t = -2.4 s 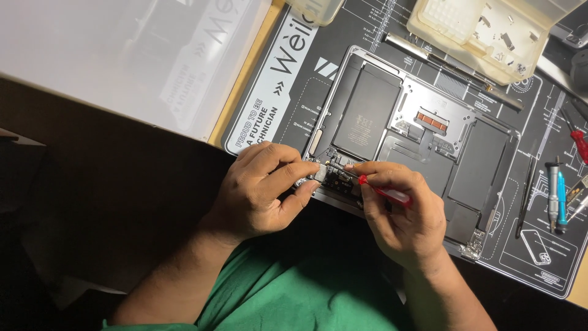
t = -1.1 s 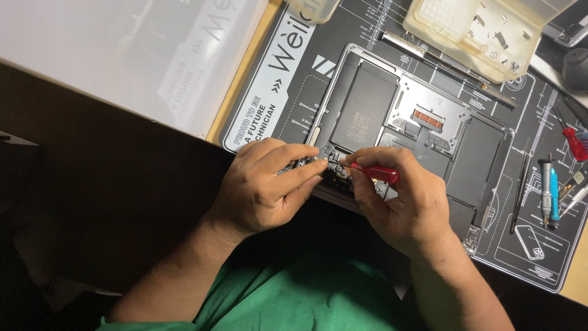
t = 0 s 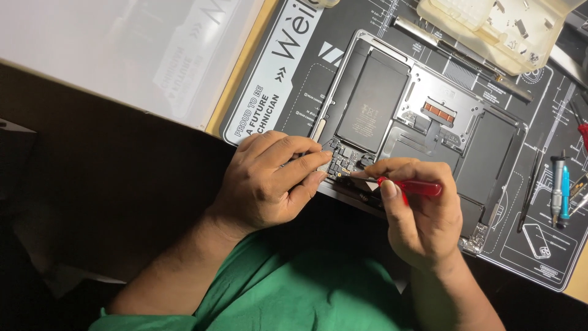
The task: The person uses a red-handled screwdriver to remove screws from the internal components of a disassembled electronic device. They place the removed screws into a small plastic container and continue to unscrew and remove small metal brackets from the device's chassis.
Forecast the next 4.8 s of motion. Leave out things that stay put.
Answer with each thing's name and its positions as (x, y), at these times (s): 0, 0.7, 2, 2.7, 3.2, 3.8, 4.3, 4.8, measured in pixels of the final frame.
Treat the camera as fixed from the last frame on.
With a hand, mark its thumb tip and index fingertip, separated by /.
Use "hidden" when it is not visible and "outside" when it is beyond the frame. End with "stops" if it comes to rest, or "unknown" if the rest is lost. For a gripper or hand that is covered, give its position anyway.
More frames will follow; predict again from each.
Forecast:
red-handled screwdriver: (395, 184) (389, 184) (384, 180) (373, 182) (367, 176) stops
left hand: (321, 163)/(329, 159) (321, 164)/(328, 158) (331, 182)/(336, 182) (333, 184)/(338, 180) (333, 184)/(336, 179) (322, 178)/(330, 167) stops
right hand: (390, 185)/(397, 181) (382, 181)/(390, 176) (372, 179)/(383, 171) (358, 182)/(374, 177) (359, 182)/(373, 158) (387, 183)/(385, 167) (378, 187)/(387, 175) (371, 192)/(385, 177)

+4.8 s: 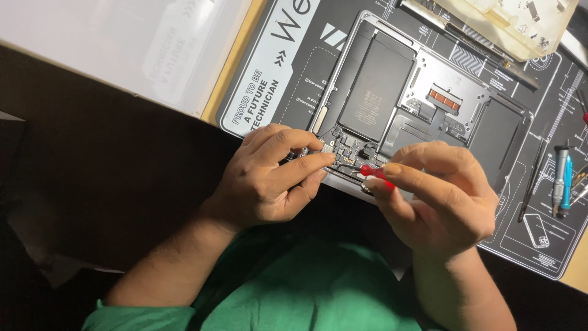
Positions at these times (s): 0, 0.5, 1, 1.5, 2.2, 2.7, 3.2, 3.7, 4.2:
red-handled screwdriver: (370, 172) (371, 171) (373, 173) (374, 169) (373, 173) (374, 170) (374, 164) (448, 172) (437, 170)
left hand: (321, 164)/(332, 158) (323, 168)/(331, 159) (321, 163)/(330, 158) (325, 166)/(331, 158) (323, 164)/(331, 159) (302, 156)/(321, 136) (301, 149)/(316, 130) (310, 152)/(325, 134) (311, 151)/(326, 135)
right hand: (376, 184)/(391, 168) (388, 190)/(389, 166) (381, 178)/(402, 167) (380, 187)/(399, 159) (377, 187)/(401, 172) (386, 181)/(401, 164) (379, 173)/(401, 163) (448, 172)/(499, 175) (440, 172)/(481, 174)

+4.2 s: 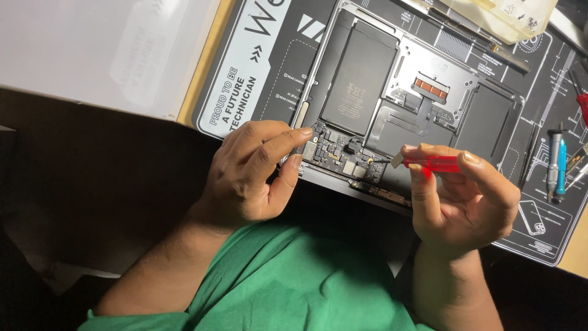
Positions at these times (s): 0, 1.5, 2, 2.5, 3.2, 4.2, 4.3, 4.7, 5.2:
red-handled screwdriver: (422, 164) (416, 173) (410, 166) (408, 162) (409, 163) (407, 161) (407, 165) stops
right hand: (426, 165)/(466, 166) (408, 168)/(447, 172) (410, 165)/(435, 164) (415, 165)/(435, 153) (410, 169)/(441, 150) (410, 166)/(445, 150) (405, 168)/(440, 160) (418, 165)/(447, 156) (403, 173)/(442, 159)

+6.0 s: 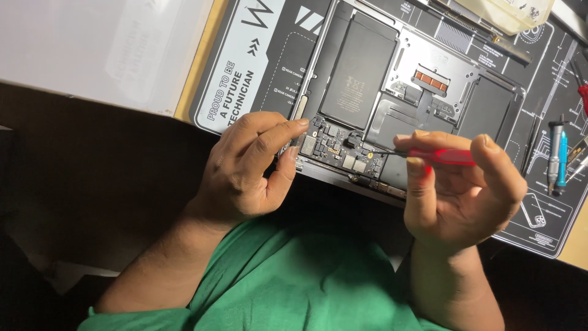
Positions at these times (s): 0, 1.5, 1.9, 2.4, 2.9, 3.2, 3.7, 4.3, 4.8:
red-handled screwdriver: (427, 156) (339, 134) (336, 134) stops
left hand: (285, 142)/(300, 123) (287, 139)/(298, 131) (291, 143)/(299, 131) (290, 145)/(300, 131) (293, 143)/(302, 130) (298, 143)/(302, 138) (296, 143)/(301, 137) (294, 143)/(300, 135) (307, 158)/(306, 147)
right hand: (420, 155)/(474, 146) (342, 139)/(362, 117) (365, 134)/(359, 111) (348, 128)/(355, 111) (336, 142)/(350, 120) (333, 140)/(346, 116) (349, 130)/(352, 114) (343, 144)/(359, 126) (355, 138)/(351, 122)

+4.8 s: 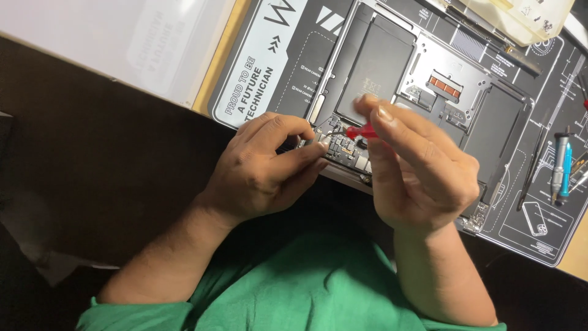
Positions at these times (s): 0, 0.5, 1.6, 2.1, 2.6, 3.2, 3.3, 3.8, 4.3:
red-handled screwdriver: (356, 132) (354, 131) outside outside outside outside outside outside outside
left hand: (326, 156)/(325, 145) (316, 153)/(320, 126) (318, 158)/(327, 144) (313, 153)/(321, 138) (311, 152)/(320, 139) (311, 153)/(320, 138) (311, 153)/(319, 138) (400, 111)/(413, 105) outside
right hand: (378, 138)/(377, 122) (370, 131)/(376, 118) outside outside outside outside outside outside outside

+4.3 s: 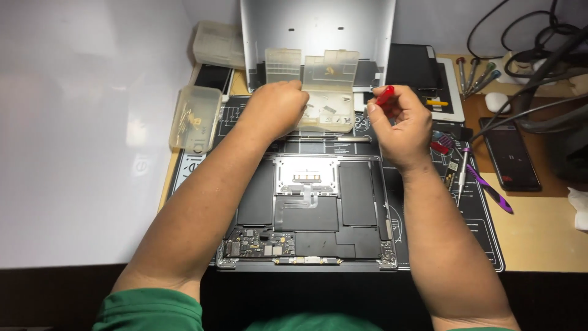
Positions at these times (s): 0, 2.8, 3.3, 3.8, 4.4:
red-handled screwdriver: (381, 99) hidden hidden (385, 128) (302, 214)
left hand: (299, 104)/(295, 109) (280, 235)/(280, 235) (281, 234)/(281, 232) (280, 236)/(282, 232) (281, 250)/(280, 239)

